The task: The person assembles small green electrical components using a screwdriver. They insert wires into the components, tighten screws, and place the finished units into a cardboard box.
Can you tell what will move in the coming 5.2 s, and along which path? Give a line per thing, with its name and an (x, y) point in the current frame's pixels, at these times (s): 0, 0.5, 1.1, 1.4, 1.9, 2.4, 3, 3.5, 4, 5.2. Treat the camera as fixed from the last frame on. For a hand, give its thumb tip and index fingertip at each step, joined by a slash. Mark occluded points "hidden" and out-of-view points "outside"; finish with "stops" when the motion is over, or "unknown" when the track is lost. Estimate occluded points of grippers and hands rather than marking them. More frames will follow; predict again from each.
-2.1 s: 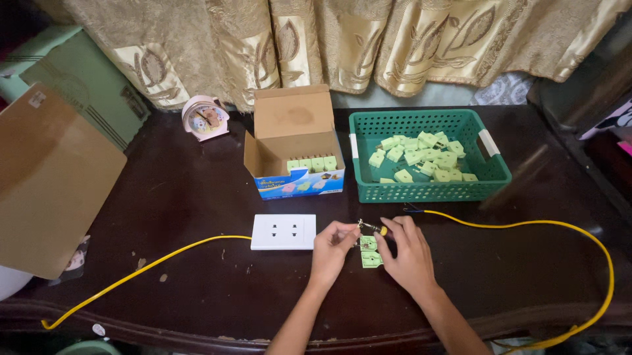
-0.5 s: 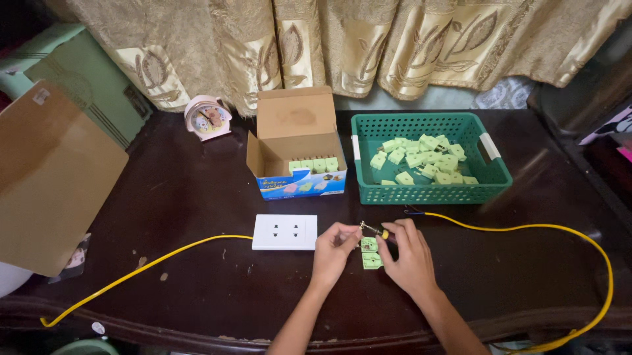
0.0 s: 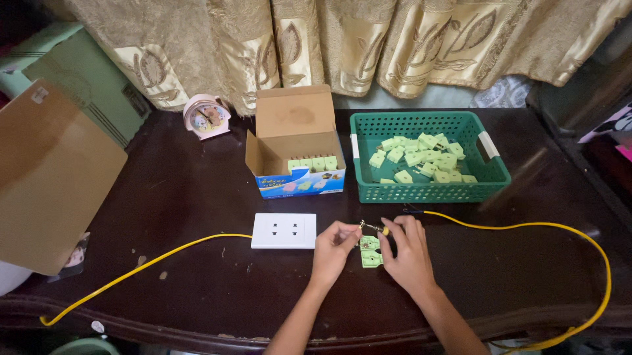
right hand: (382, 236)/(383, 219) (379, 235)/(382, 223) (380, 236)/(386, 234) (378, 237)/(382, 224) (380, 236)/(382, 221) (379, 236)/(383, 225) (378, 238)/(385, 229) (381, 236)/(383, 219) (380, 236)/(384, 227) (379, 236)/(382, 226)

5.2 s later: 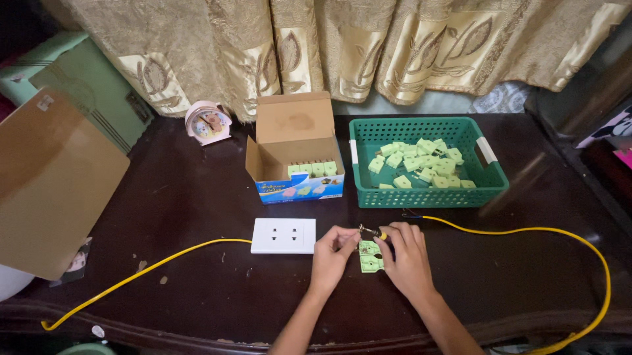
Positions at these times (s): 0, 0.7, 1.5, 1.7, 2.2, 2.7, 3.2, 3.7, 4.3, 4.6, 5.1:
small metal plug pin: (359, 229) (354, 237) (356, 247) stops
small metal plug pin: (361, 249) (361, 249) (358, 233) stops

